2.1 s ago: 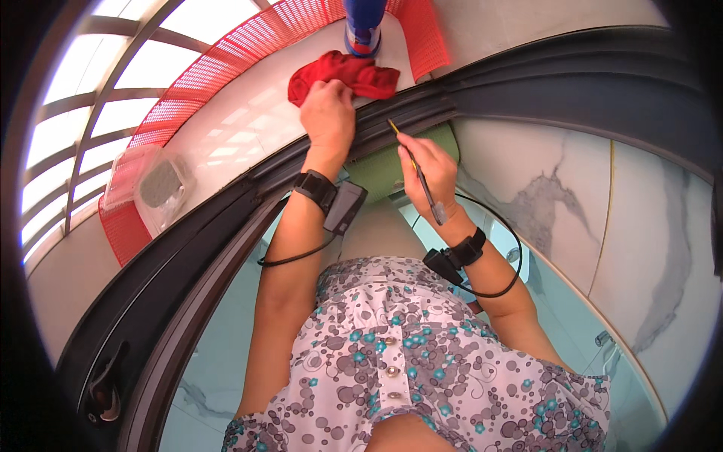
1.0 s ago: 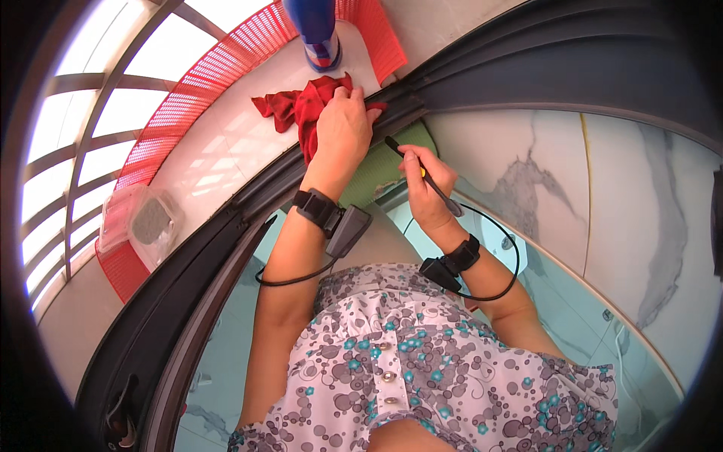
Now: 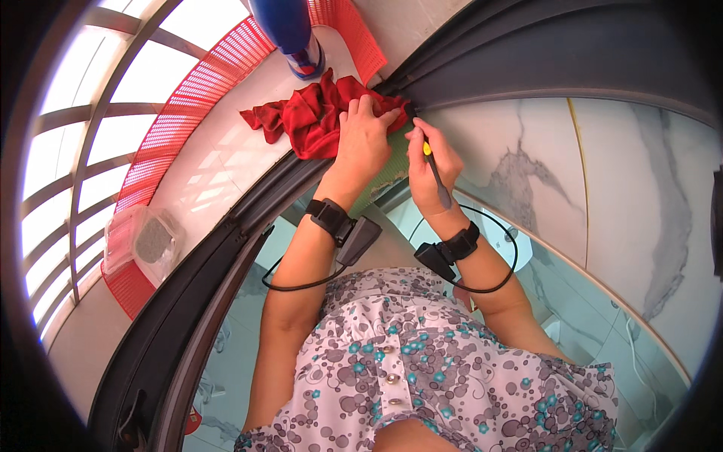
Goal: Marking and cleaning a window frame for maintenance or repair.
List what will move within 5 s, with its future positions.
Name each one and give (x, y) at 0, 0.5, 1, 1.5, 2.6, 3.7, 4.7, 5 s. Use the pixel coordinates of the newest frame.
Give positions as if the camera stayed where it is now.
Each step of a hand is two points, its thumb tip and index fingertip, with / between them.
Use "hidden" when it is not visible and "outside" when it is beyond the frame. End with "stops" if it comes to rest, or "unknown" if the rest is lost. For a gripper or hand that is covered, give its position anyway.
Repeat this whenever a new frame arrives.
red cloth: (316, 118) (317, 117) (325, 112) (320, 112) (325, 117) (326, 115) (332, 123) (327, 131)
small black and yellow brush: (429, 155) (415, 149) (386, 141) (386, 120) (370, 131) (384, 132) (392, 136) (350, 166)
left hand: (382, 130)/(397, 110) (388, 128)/(391, 118) (383, 135)/(386, 119) (379, 129)/(383, 119) (363, 144)/(365, 132) (383, 145)/(389, 130) (379, 160)/(389, 140) (347, 182)/(353, 166)
right hand: (416, 130)/(418, 121) (406, 122)/(409, 117) (397, 130)/(401, 125) (400, 117)/(404, 116) (388, 123)/(391, 121) (401, 125)/(406, 117) (405, 130)/(409, 123) (370, 155)/(374, 148)

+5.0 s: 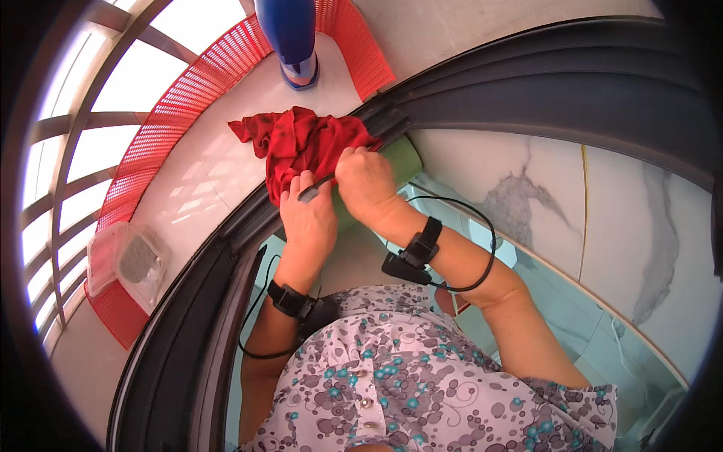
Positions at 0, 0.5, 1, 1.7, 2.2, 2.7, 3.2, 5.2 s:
red cloth: (302, 145) (291, 157) (299, 156) (282, 166) (277, 171) (272, 169) (263, 160) (298, 153)
small black and yellow brush: (325, 181) (296, 212) (401, 145) (329, 204) (362, 157) (325, 174) (300, 186) (392, 126)
left hand: (323, 197)/(329, 180) (304, 224)/(306, 203) (309, 203)/(311, 186) (289, 216)/(293, 203) (288, 221)/(280, 207) (282, 228)/(280, 220) (277, 215)/(259, 186) (303, 197)/(303, 193)
right hand: (345, 169)/(350, 162) (316, 202)/(318, 196) (378, 141)/(376, 152) (324, 192)/(327, 191) (339, 161)/(341, 165) (308, 177)/(310, 189) (277, 184)/(281, 194) (353, 124)/(349, 137)

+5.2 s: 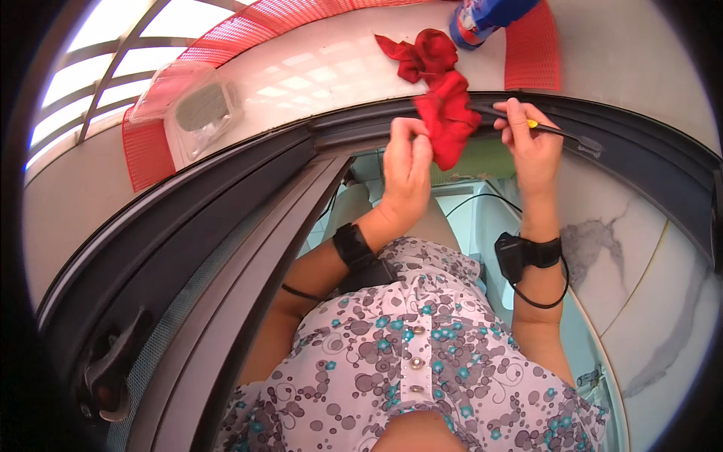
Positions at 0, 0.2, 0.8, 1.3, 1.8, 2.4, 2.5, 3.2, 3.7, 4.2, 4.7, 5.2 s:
red cloth: (441, 96) (433, 95) (449, 94) (436, 75) (404, 99) (389, 94) (388, 96) (394, 101) (389, 95) stops
small black and yellow brush: (533, 124) (518, 144) (528, 131) (525, 143) (429, 121) (353, 131) (343, 145) (415, 137) (364, 143) (400, 146) (417, 150) (378, 155)
left hand: (423, 136)/(425, 133) (411, 133)/(416, 126) (441, 137)/(425, 105) (445, 133)/(446, 125) (402, 200)/(427, 182) (349, 205)/(371, 190) (347, 196)/(364, 169) (358, 187)/(365, 173) (351, 188)/(361, 174) (354, 202)/(362, 184) stops
right hand: (504, 103)/(492, 111) (494, 128)/(482, 137) (509, 101)/(488, 95) (506, 117)/(489, 121) (400, 125)/(393, 126) (334, 148)/(329, 145) (330, 155)/(327, 151) (392, 145)/(386, 140) (348, 153)/(343, 148) (373, 152)/(369, 147) (386, 152)/(380, 147) (354, 155)/(347, 151)

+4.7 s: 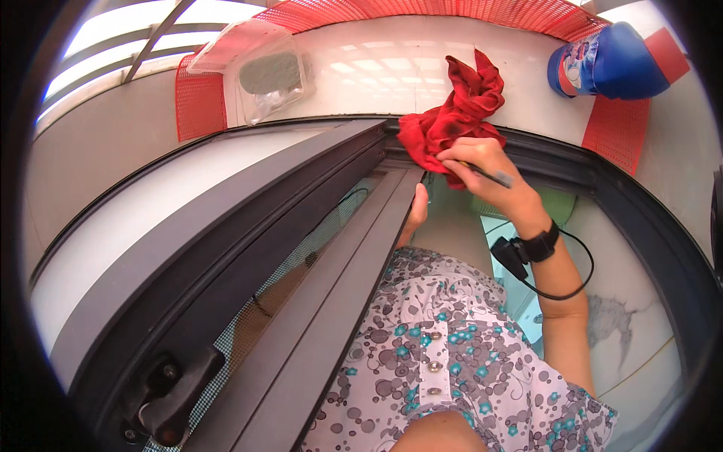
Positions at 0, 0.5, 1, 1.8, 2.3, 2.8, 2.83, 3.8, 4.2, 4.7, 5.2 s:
red cloth: (455, 115) (457, 111) (467, 115) (468, 110) (458, 111) (457, 113) (459, 114) (462, 121) (458, 115) (478, 119) (478, 106)
small black and yellow brush: (473, 168) (436, 162) (493, 161) (441, 155) (463, 159) (477, 155) (482, 156) (522, 157) (511, 152) (559, 166) (429, 144)
left hand: (402, 202)/(414, 182) (403, 201)/(415, 184) (407, 203)/(418, 183) (412, 201)/(421, 186) (401, 198)/(415, 183) (396, 198)/(412, 183) (397, 199)/(413, 183) (394, 193)/(413, 178) (395, 194)/(412, 178) (416, 190)/(426, 184) (406, 192)/(418, 181)
right hand: (445, 162)/(440, 155) (414, 155)/(408, 150) (475, 161)/(471, 154) (418, 153)/(414, 148) (440, 155)/(438, 151) (454, 156)/(452, 152) (460, 158)/(458, 154) (490, 151)/(484, 150) (493, 138)/(477, 137) (545, 152)/(524, 144) (411, 146)/(407, 141)

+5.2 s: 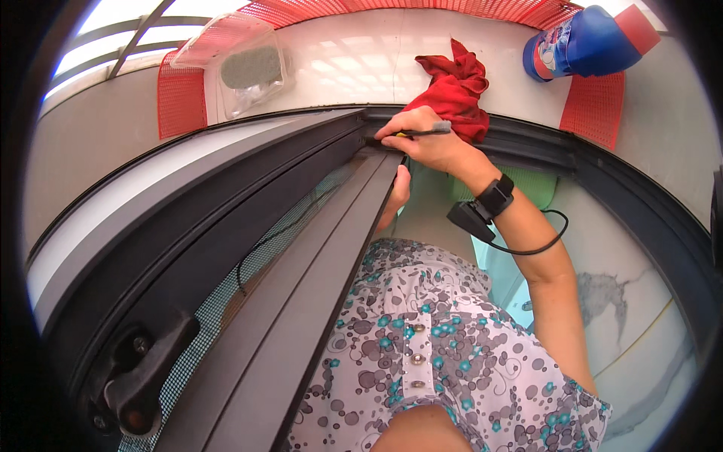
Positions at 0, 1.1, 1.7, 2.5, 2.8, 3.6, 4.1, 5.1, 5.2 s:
red cloth: (454, 94) (445, 90) stops
small black and yellow brush: (406, 133) (446, 115) (408, 133) (411, 137) (432, 129) (395, 131) (419, 134) (426, 128) (430, 128)
left hand: (384, 181)/(396, 170) (380, 180)/(396, 169) (387, 179)/(403, 170) (397, 182)/(406, 151) (405, 176)/(413, 147) stops
right hand: (388, 136)/(384, 132) (417, 118)/(414, 123) (382, 138)/(377, 133) (392, 142)/(390, 138) (409, 127)/(409, 128) (377, 139)/(373, 135) (397, 136)/(398, 135) (405, 132)/(404, 131) (407, 131)/(405, 131)

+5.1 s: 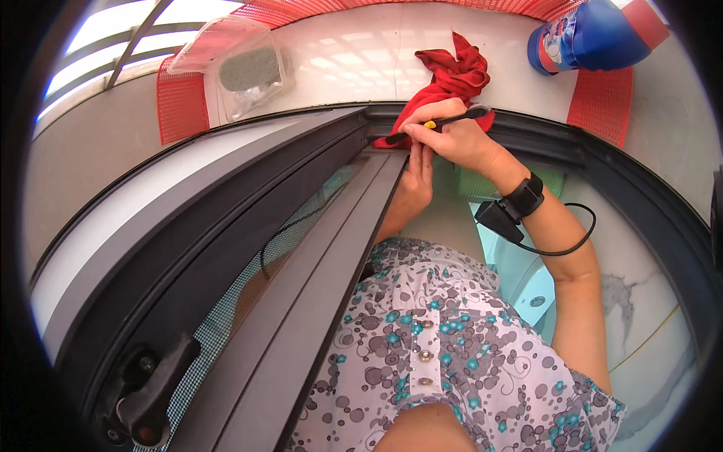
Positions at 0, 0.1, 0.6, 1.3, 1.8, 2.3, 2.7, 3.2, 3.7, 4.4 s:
red cloth: (447, 87) (447, 88) (445, 88) (449, 90) (442, 91) (451, 96) (454, 95) (452, 96) (436, 86) (405, 79)
small black and yellow brush: (430, 124) (434, 124) (399, 129) (442, 144) (401, 142) (476, 138) (498, 139) (515, 120) (455, 110) (425, 105)
left hand: (410, 171)/(417, 144) (410, 170)/(417, 143) (413, 173)/(416, 150) (414, 179)/(425, 157) (412, 199)/(426, 183) (427, 208)/(442, 194) (427, 204)/(439, 191) (433, 186)/(448, 151) (430, 198)/(449, 184) (429, 199)/(437, 192)
right hand: (409, 129)/(408, 128) (411, 128)/(410, 127) (382, 136)/(379, 134) (417, 149)/(417, 145) (389, 144)/(390, 142) (456, 137)/(453, 134) (476, 141)/(470, 142) (486, 107)/(478, 109) (426, 110)/(420, 113) (402, 114)/(399, 113)

